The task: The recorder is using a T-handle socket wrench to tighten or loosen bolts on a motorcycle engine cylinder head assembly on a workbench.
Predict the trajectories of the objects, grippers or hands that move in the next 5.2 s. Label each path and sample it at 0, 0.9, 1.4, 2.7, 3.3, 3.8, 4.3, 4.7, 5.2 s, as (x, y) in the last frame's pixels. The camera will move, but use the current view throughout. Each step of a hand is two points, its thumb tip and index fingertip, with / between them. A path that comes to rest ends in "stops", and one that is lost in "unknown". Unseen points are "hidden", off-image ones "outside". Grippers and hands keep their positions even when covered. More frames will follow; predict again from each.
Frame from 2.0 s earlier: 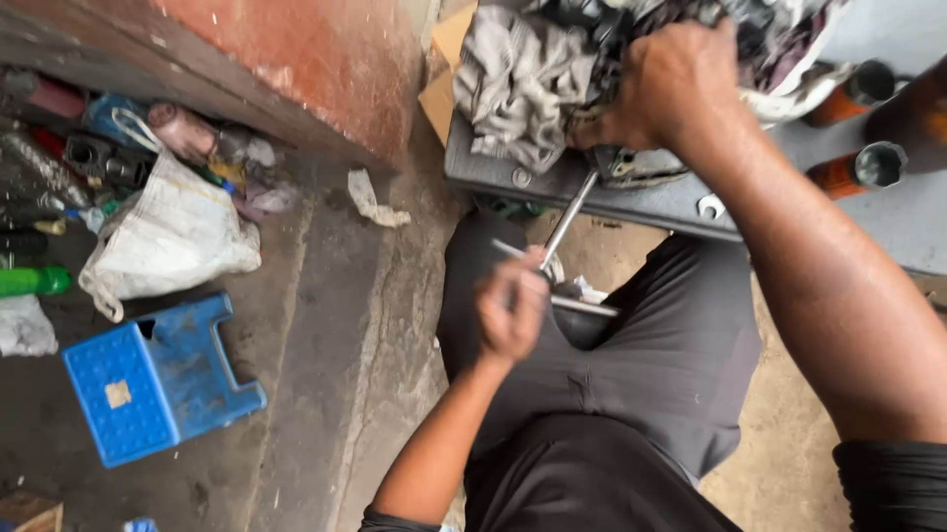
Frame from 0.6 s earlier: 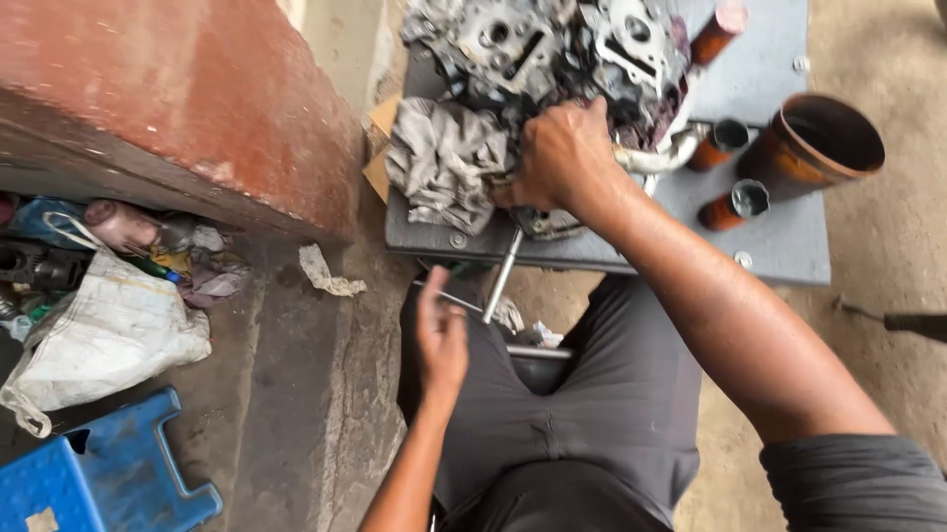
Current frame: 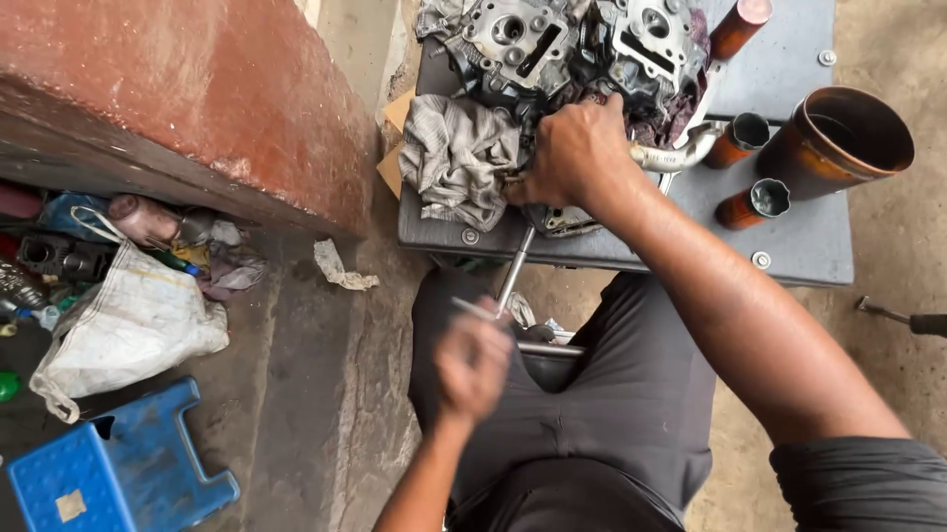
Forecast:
left hand: (517, 350)/(521, 332) (557, 376)/(535, 366) (509, 328)/(502, 302) (545, 362)/(541, 341) (519, 347)/(496, 307) (534, 355)/(525, 328) (513, 332)/(498, 318) (559, 369)/(550, 319) (514, 346)/(522, 328)

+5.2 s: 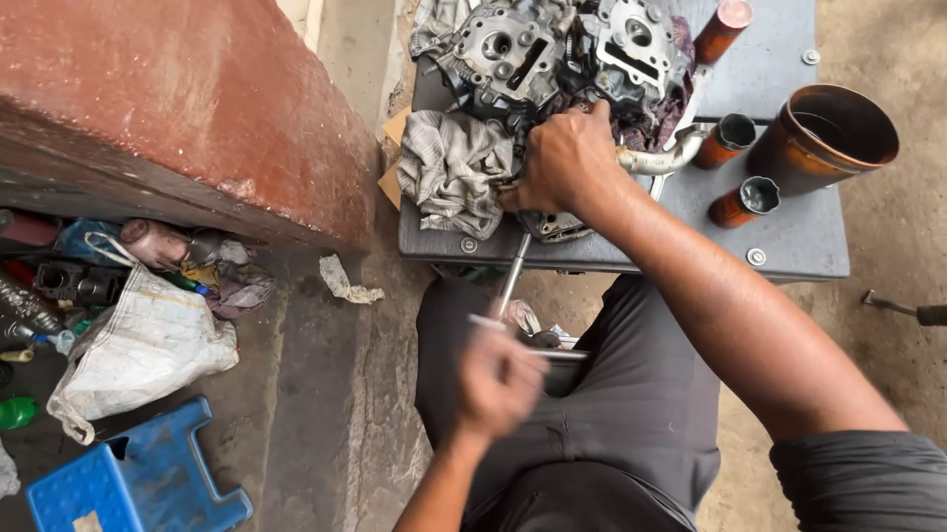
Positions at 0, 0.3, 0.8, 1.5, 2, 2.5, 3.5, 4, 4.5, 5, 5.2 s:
left hand: (517, 350)/(523, 332) (563, 382)/(547, 322) (515, 337)/(493, 303) (501, 337)/(501, 324) (513, 351)/(505, 315) (535, 359)/(526, 340) (536, 362)/(528, 328) (509, 342)/(500, 312) (525, 344)/(517, 324) (553, 372)/(544, 351) (503, 327)/(494, 305)

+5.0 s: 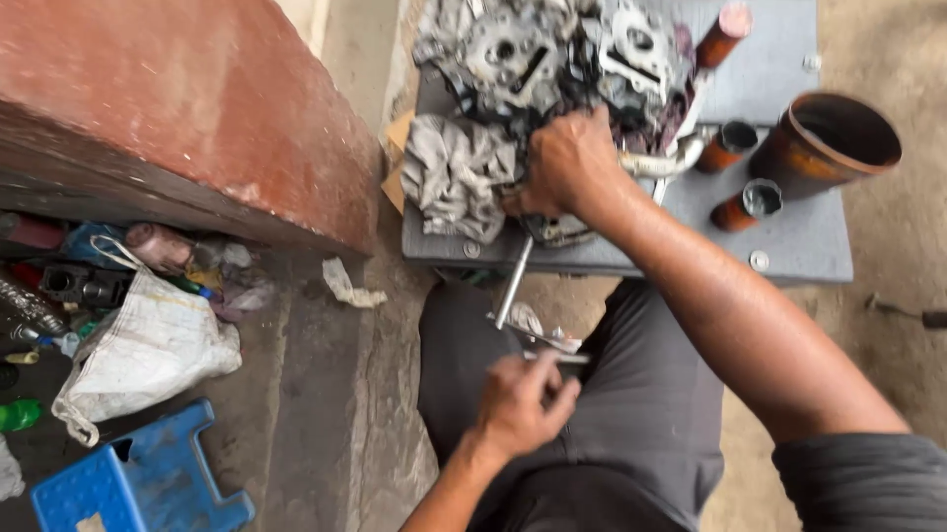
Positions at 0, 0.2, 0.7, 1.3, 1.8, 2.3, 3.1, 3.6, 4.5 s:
left hand: (554, 377)/(546, 356) (504, 333)/(496, 311) (546, 366)/(542, 342) (522, 344)/(513, 308) (551, 383)/(545, 345) (508, 342)/(501, 321) (526, 364)/(515, 335) (539, 365)/(532, 357) (514, 349)/(508, 336)

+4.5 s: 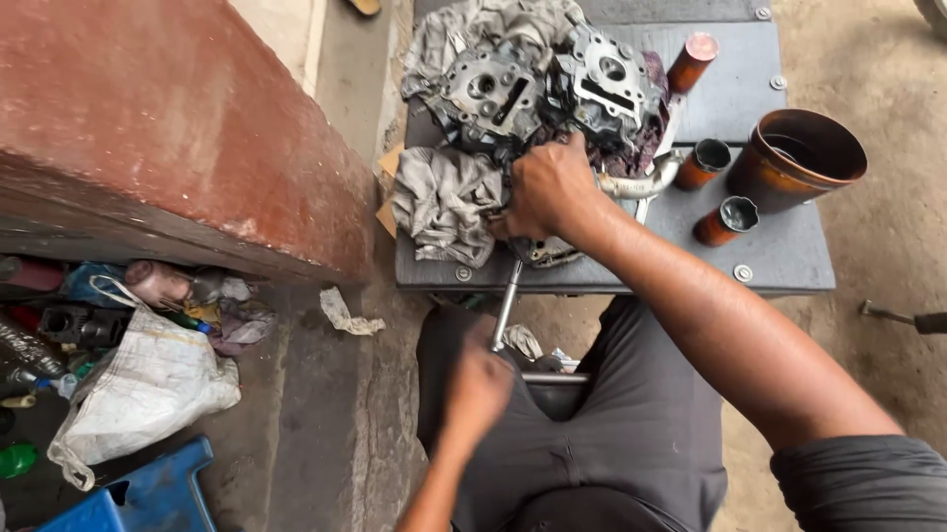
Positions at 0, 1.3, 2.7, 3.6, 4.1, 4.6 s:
left hand: (508, 365)/(501, 352) (522, 376)/(508, 329) (532, 386)/(527, 369) (493, 348)/(476, 323) (516, 362)/(512, 340) (506, 362)/(508, 360)
right hand: (490, 237)/(544, 212) (492, 238)/(549, 215) (489, 238)/(537, 204) (492, 233)/(544, 187) (489, 236)/(544, 196) (492, 236)/(544, 199)

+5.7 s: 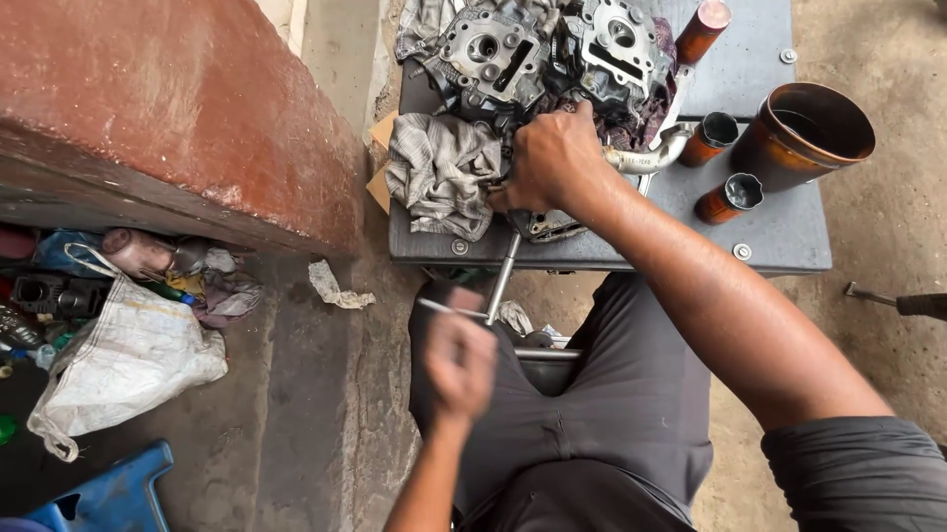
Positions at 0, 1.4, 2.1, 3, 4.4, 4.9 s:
left hand: (484, 329)/(478, 298) (508, 342)/(514, 338) (512, 346)/(514, 332) (501, 311)/(496, 288) (445, 301)/(454, 290) (520, 312)/(498, 276)

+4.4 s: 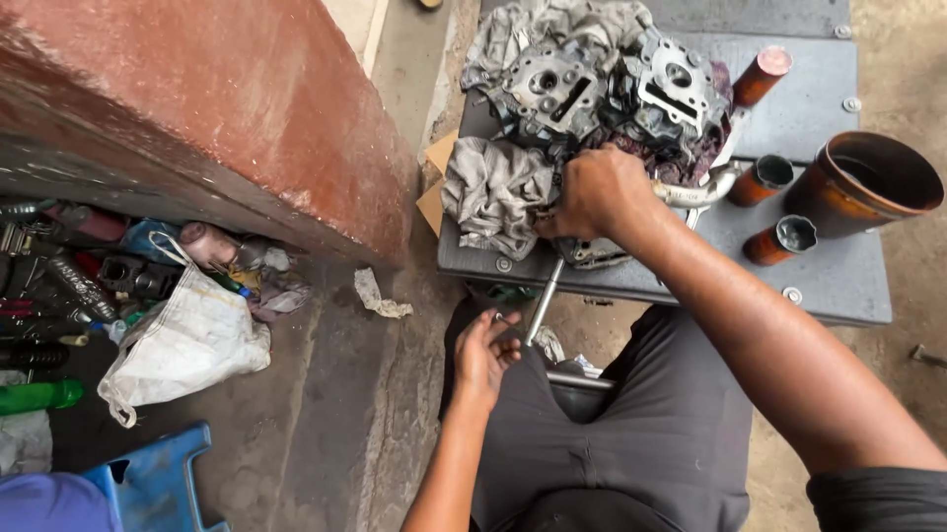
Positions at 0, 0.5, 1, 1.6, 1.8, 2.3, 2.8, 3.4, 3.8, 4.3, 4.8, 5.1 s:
left hand: (482, 314)/(492, 304) (557, 331)/(538, 294) (527, 310)/(548, 311) (534, 326)/(552, 328) (551, 316)/(551, 319) (528, 319)/(541, 320) (533, 328)/(551, 328) (561, 311)/(537, 294) (577, 372)/(568, 345) (559, 363)/(531, 319) (577, 381)/(563, 336) (557, 362)/(533, 315)
right hand: (537, 233)/(593, 201) (539, 234)/(597, 205) (536, 236)/(591, 201) (539, 237)/(593, 199) (538, 239)/(597, 197) (532, 236)/(603, 198) (534, 239)/(598, 200) (549, 247)/(600, 188) (553, 244)/(602, 198) (551, 244)/(601, 194) (549, 243)/(604, 192) (538, 238)/(604, 197)

